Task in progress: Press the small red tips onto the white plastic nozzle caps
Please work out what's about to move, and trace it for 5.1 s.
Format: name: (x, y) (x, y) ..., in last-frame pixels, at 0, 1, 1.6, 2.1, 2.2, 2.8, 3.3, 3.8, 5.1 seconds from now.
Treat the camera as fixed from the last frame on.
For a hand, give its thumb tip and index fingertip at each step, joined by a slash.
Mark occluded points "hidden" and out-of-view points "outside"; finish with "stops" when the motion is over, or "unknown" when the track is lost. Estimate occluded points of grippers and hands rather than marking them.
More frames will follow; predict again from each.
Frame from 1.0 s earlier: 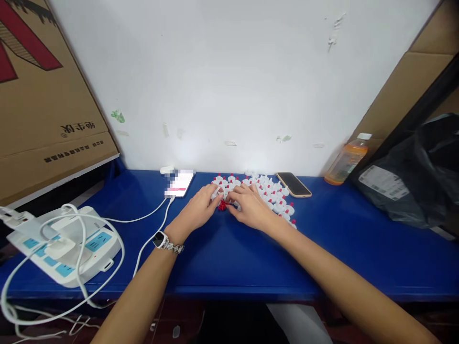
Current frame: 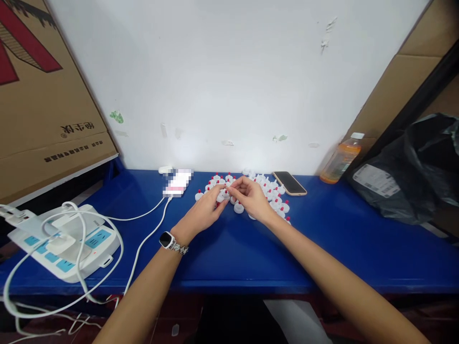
white plastic nozzle cap: (222, 196) (225, 199) (217, 196) (222, 200) (224, 200) (229, 201) (241, 170) (235, 170) hidden
left hand: (229, 200)/(231, 191) (231, 202)/(230, 198) (224, 200)/(221, 201) (229, 202)/(226, 204) (230, 203)/(228, 203) (237, 205)/(233, 185) (237, 201)/(228, 175) (236, 204)/(235, 190) (235, 184)/(236, 185)
right hand: (227, 189)/(232, 190) (229, 185)/(233, 191) (231, 205)/(233, 204) (232, 191)/(233, 193) (230, 192)/(233, 195) (229, 191)/(238, 195) (242, 167)/(246, 169) (236, 164)/(234, 164) (246, 167)/(246, 168)

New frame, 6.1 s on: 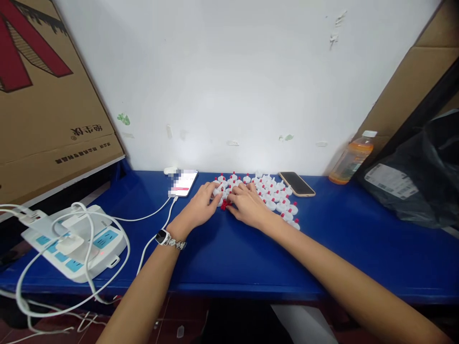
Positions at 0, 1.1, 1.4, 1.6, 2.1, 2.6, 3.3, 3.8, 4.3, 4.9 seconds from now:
white plastic nozzle cap: (217, 191) (211, 188) (217, 191) (230, 196) (234, 197) (234, 198) (226, 194) (225, 187) (228, 173) (227, 176)
left hand: (221, 194)/(222, 188) (218, 189)/(218, 186) (224, 193)/(224, 190) (235, 199)/(237, 196) (239, 201)/(241, 198) (238, 202)/(239, 194) (223, 180)/(232, 191) (220, 178)/(230, 182) (225, 187)/(225, 193) (229, 189)/(228, 196)
right hand: (229, 205)/(231, 205) (233, 211)/(236, 210) (234, 205)/(236, 208) (238, 186)/(238, 187) (234, 185)/(240, 189) (234, 188)/(244, 193) (223, 182)/(234, 190) (227, 178)/(230, 181) (228, 168)/(226, 169) (225, 171)/(224, 172)

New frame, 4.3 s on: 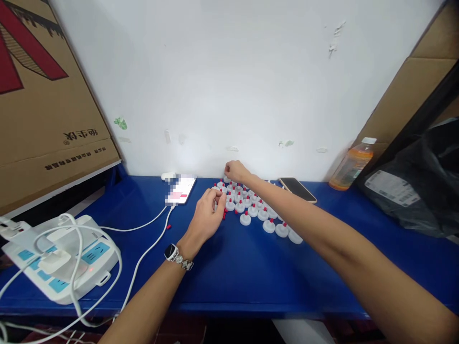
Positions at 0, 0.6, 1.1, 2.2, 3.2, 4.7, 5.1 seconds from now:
white plastic nozzle cap: hidden hidden (258, 179) (201, 214) (186, 222) (198, 201) (181, 201)
left hand: (225, 195)/(225, 201) (229, 197)/(229, 204) (238, 195)/(238, 202) (205, 220)/(205, 215) (192, 225)/(193, 224) (207, 196)/(208, 198) (189, 196)/(192, 197)
right hand: (227, 174)/(225, 175) (224, 177)/(224, 178) (255, 177)/(255, 178) (214, 217)/(214, 221) (202, 228)/(203, 234) (217, 262)/(220, 243) (215, 258)/(216, 244)

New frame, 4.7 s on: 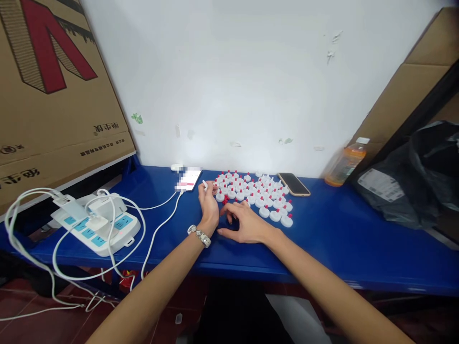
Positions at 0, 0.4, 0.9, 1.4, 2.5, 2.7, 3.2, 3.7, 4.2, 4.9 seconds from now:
white plastic nozzle cap: (205, 186) (191, 185) (206, 189) (239, 190) (243, 196) (243, 194) (243, 170) hidden hidden hidden
white plastic nozzle cap: hidden hidden hidden hidden hidden hidden hidden (259, 171) (258, 167) (226, 186)
left hand: (213, 183)/(214, 185) (198, 182)/(200, 183) (213, 189)/(213, 191) (244, 195)/(243, 196) (249, 205)/(249, 185) (250, 203)/(247, 180) (238, 191)/(240, 184) (246, 189)/(246, 187) (247, 183)/(247, 182) (231, 189)/(231, 183)
right hand: (220, 234)/(222, 221) (218, 231)/(219, 221) (225, 215)/(224, 217) (247, 180)/(246, 180) (246, 189)/(252, 193) (246, 185)/(252, 189) (245, 166)/(243, 167) (259, 163)/(258, 165) (261, 167)/(259, 167) (238, 200)/(241, 198)

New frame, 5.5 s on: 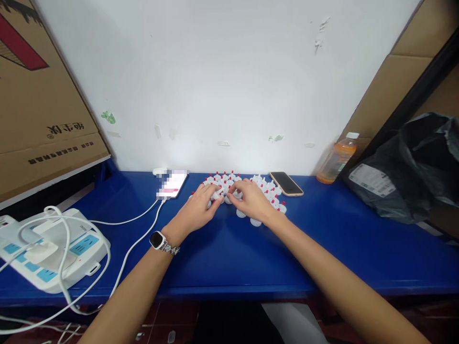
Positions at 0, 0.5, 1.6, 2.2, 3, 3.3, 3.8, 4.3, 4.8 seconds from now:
white plastic nozzle cap: (218, 194) (226, 198) (228, 198) (245, 176) hidden hidden hidden hidden hidden
white plastic nozzle cap: hidden hidden hidden hidden (256, 179) (243, 177) (204, 195) (207, 195) (218, 200)
left hand: (222, 198)/(223, 195) (229, 204)/(231, 198) (232, 204)/(232, 182) (237, 202)/(238, 199) (248, 189)/(249, 191) (239, 189)/(237, 179) (209, 195)/(208, 197) (212, 198)/(211, 199) (223, 205)/(223, 205)
right hand: (229, 195)/(230, 198) (228, 191)/(234, 193) (230, 190)/(238, 194) (246, 173)/(244, 173) (253, 174)/(255, 175) (245, 172)/(245, 174) (218, 205)/(219, 205) (218, 209)/(220, 210) (223, 193)/(223, 194)

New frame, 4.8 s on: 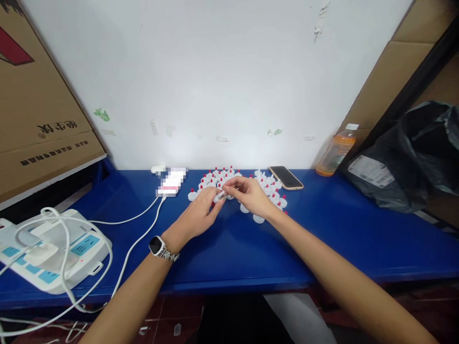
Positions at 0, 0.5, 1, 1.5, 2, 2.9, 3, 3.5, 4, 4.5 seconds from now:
white plastic nozzle cap: (219, 196) (220, 197) (223, 193) (234, 198) hidden hidden hidden hidden hidden hidden
white plastic nozzle cap: hidden hidden hidden hidden (259, 170) (204, 189) (204, 190) (208, 191) (217, 193) (221, 193)
left hand: (224, 200)/(224, 201) (225, 201)/(225, 201) (228, 198)/(224, 178) (223, 189)/(224, 187) (252, 182)/(250, 184) (210, 190)/(210, 188) (209, 191)/(210, 189) (213, 192)/(214, 191) (222, 197)/(225, 194) (227, 200)/(225, 178)
right hand: (223, 188)/(224, 189) (223, 188)/(227, 191) (225, 187)/(233, 188) (236, 191)/(233, 190) (259, 166)/(260, 166) (217, 200)/(218, 201) (216, 203)/(217, 203) (218, 203)/(220, 203) (227, 188)/(228, 187) (224, 188)/(230, 188)

